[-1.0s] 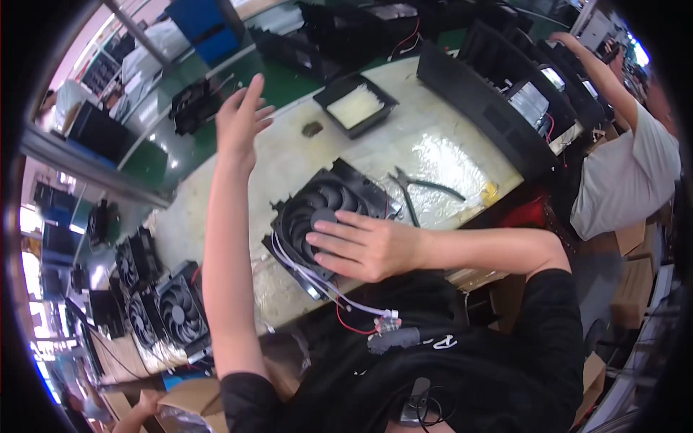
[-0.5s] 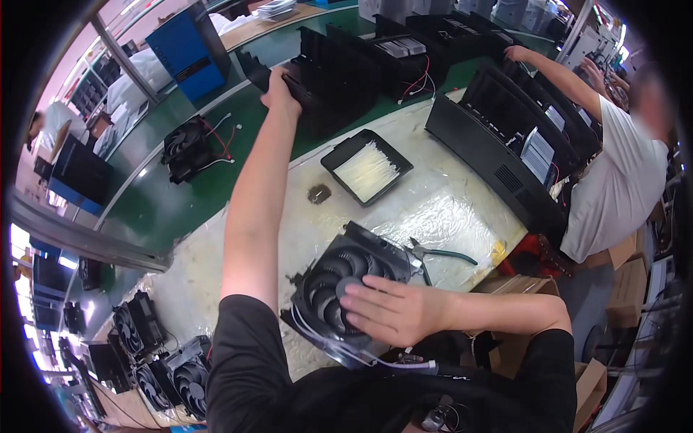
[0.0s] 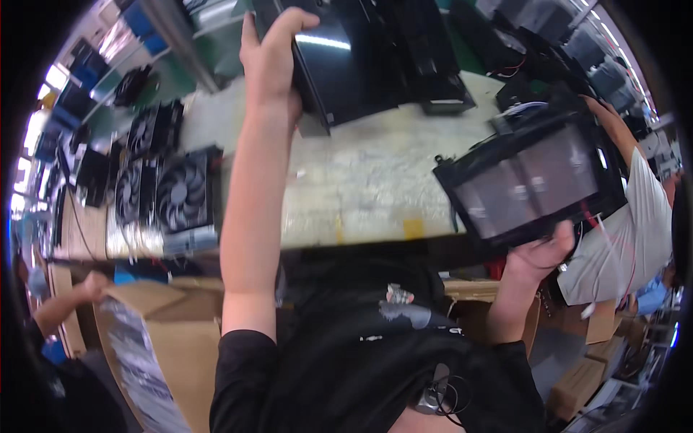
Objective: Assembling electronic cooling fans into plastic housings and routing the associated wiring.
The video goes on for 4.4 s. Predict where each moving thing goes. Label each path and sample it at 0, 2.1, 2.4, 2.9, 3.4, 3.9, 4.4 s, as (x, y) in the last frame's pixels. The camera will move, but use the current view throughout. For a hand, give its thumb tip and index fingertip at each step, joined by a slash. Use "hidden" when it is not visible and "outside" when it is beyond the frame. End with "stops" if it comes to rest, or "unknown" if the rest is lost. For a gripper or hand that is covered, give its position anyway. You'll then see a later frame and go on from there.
black cooling fan with heatsink: (528, 180) (408, 202) (401, 195) (385, 180) (364, 145) (254, 22) (286, 17)
black plastic housing: (368, 56) (337, 152) (354, 165) (367, 177) (357, 144) (250, 41) (284, 38)
black cooling fan with heatsink: hidden hidden hidden hidden (342, 16) (342, 16) (379, 21)
left hand: (309, 23)/(267, 14) (309, 180)/(299, 156) (308, 169)/(293, 160) (328, 221)/(305, 194) (324, 197)/(292, 153) (224, 32)/(225, 38) outside
right hand: (549, 218)/(547, 191) (446, 218)/(425, 195) (426, 222)/(402, 204) (502, 295)/(493, 258) (446, 113)/(407, 127) (276, 23)/(279, 25) (382, 2)/(388, 6)

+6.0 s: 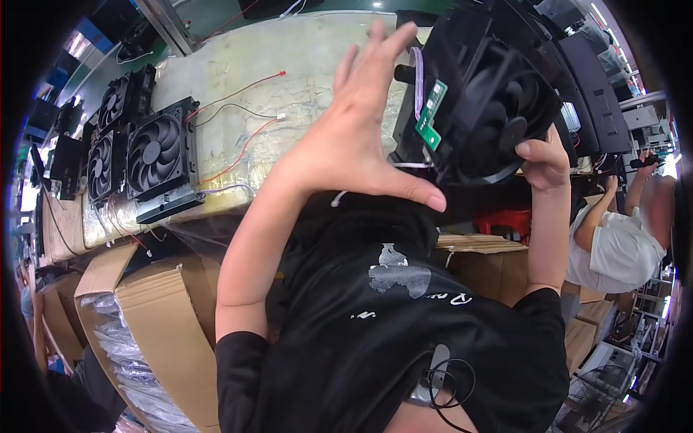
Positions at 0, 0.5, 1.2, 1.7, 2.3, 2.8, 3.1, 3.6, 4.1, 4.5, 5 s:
black cooling fan with heatsink: (487, 106) (494, 126) (507, 132) (396, 134) (347, 117) (367, 113) stops
white zip tie: hidden hidden hidden hidden hidden hidden (428, 33) (438, 21) (441, 19) (417, 35) (372, 54)
left hand: (433, 200)/(424, 35) (430, 191)/(406, 67) (401, 137)/(389, 98) (327, 162)/(322, 135) (315, 138)/(290, 112) (324, 126)/(303, 100) (334, 126)/(313, 97) (324, 120)/(310, 98) (312, 116)/(315, 99) (307, 130)/(306, 108) (313, 124)/(315, 105)
right hand: (525, 149)/(500, 80) (541, 165)/(510, 97) (534, 162)/(515, 110) (418, 162)/(413, 137) (461, 42)/(456, 35) (431, 43)/(433, 41) (435, 41)/(438, 39) (438, 29)/(437, 26) (440, 15)/(434, 9) (427, 15)/(411, 14) (386, 19)/(379, 18)

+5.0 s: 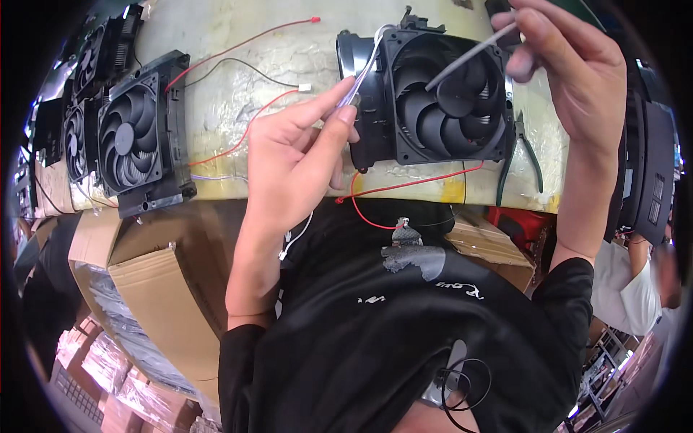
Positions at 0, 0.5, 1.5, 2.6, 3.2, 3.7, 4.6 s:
white zip tie: (472, 53) (380, 76) (374, 100) (369, 87) (370, 86) (369, 87) (378, 100)
left hand: (350, 116)/(358, 85) (354, 120)/(361, 88) (366, 139)/(367, 109) (372, 118)/(362, 94) (372, 115)/(364, 93) (368, 113)/(361, 95) (373, 110)/(361, 88)
right hand: (520, 17)/(502, 5) (385, 19)/(382, 16) (395, 106)/(388, 91) (404, 93)/(383, 80) (405, 91)/(386, 80) (402, 93)/(382, 82) (401, 97)/(379, 90)

